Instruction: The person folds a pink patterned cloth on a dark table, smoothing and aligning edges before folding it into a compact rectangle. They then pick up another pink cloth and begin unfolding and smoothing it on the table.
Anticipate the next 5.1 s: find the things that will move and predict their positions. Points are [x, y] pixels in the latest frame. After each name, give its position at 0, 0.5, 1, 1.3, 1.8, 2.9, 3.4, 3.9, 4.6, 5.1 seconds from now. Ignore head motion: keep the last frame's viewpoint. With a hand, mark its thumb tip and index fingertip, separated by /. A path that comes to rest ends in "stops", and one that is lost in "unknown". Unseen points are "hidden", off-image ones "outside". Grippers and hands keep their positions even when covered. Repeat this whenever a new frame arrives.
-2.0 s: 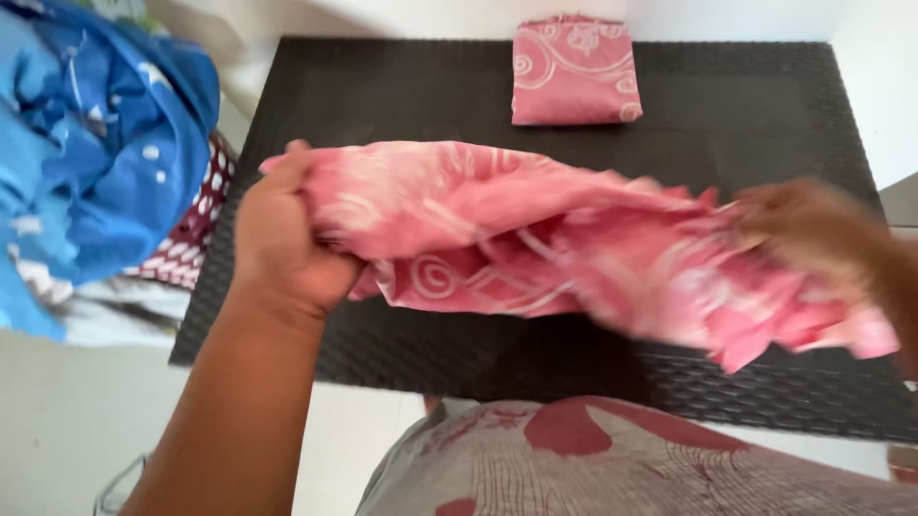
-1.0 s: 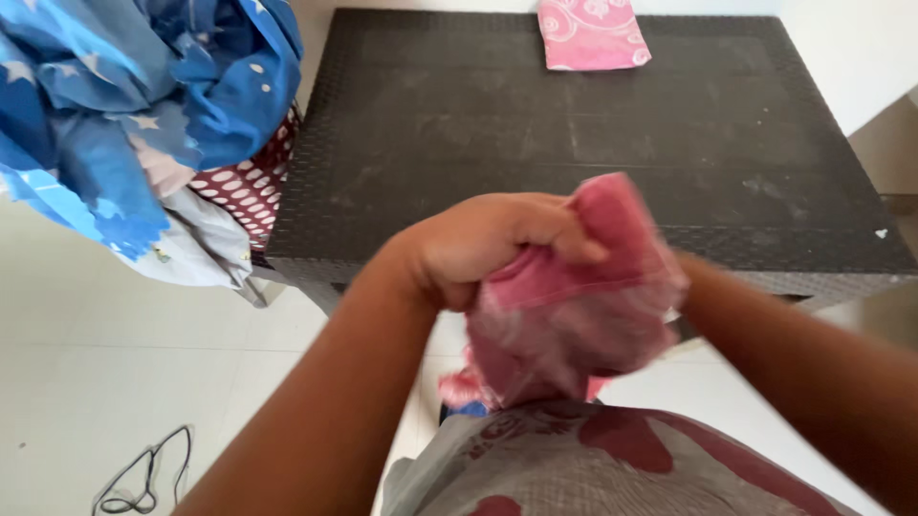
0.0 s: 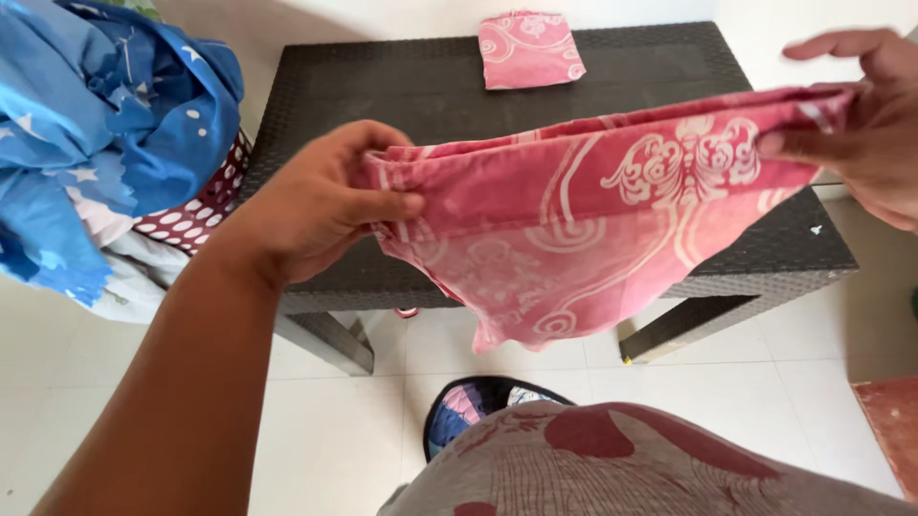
pink patterned cloth with scalloped edges: [581, 244] [559, 243] [541, 246] [545, 217] [545, 232] [593, 249] [564, 192] [517, 172] [495, 59] [484, 163]
left hand: [417, 205]/[417, 155] [397, 188]/[398, 175] [395, 183]/[408, 169] [387, 148]/[394, 134] [397, 170]/[397, 161] [558, 69]/[599, 81] [451, 77]/[490, 49] [252, 80]/[273, 35] [266, 51]/[298, 54] [265, 195]/[274, 209]
right hand: [778, 129]/[779, 80] [789, 144]/[788, 147] [775, 138]/[775, 148] [786, 116]/[781, 118] [779, 136]/[782, 133] [585, 248]/[621, 207] [625, 281]/[615, 269] [725, 226]/[737, 227] [681, 115]/[689, 96] [679, 263]/[674, 235]

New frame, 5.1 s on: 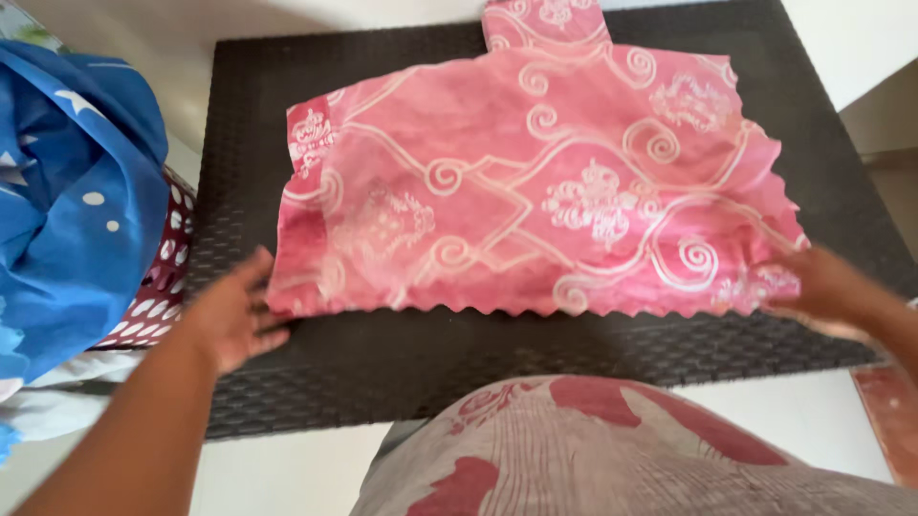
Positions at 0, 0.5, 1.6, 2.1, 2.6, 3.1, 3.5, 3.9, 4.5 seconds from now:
pink patterned cloth with scalloped edges: [531, 193] [514, 200] [500, 198] [495, 211] [483, 212] [498, 198] [501, 200] [493, 205] [498, 217]
left hand: [260, 257]/[271, 264] [247, 321]/[220, 313] [415, 301]/[414, 287] [408, 293]/[408, 291] [412, 312]/[401, 284] [400, 260]/[394, 263] [410, 231]/[401, 227] [429, 317]/[424, 306] [412, 330]/[412, 322]
right hand: [762, 302]/[754, 266] [778, 267]/[787, 265] [774, 203]/[769, 206] [709, 7]/[695, 11] [752, 286]/[761, 289] [833, 164]/[789, 165] [835, 142]/[803, 158] [761, 272]/[763, 279] [755, 334]/[772, 339]

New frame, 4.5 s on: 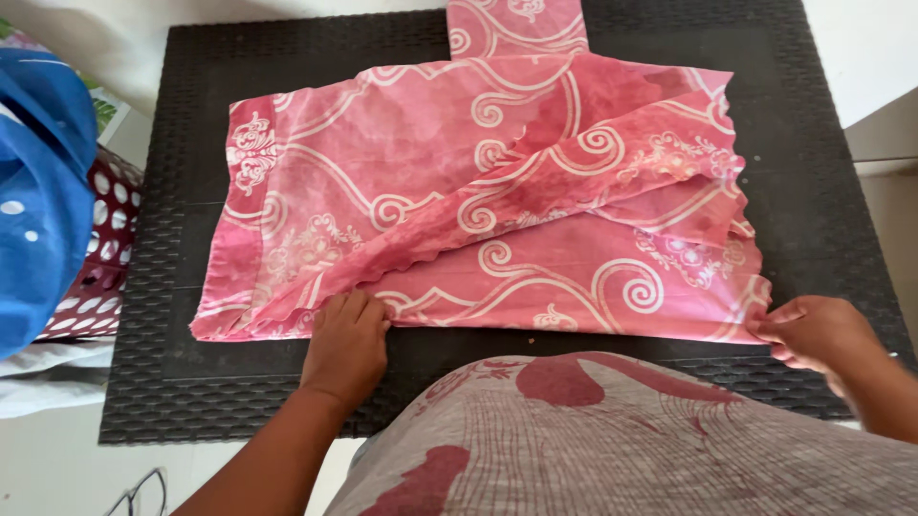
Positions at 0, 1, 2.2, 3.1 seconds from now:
pink patterned cloth with scalloped edges: [480, 205] [469, 217] [468, 223] [489, 225]
left hand: [386, 325]/[385, 317] [434, 326]/[404, 262] [440, 265]/[403, 203] [427, 270]/[426, 257]
right hand: [750, 329]/[768, 335] [753, 207]/[745, 202] [697, 148]/[700, 169] [857, 194]/[853, 191]

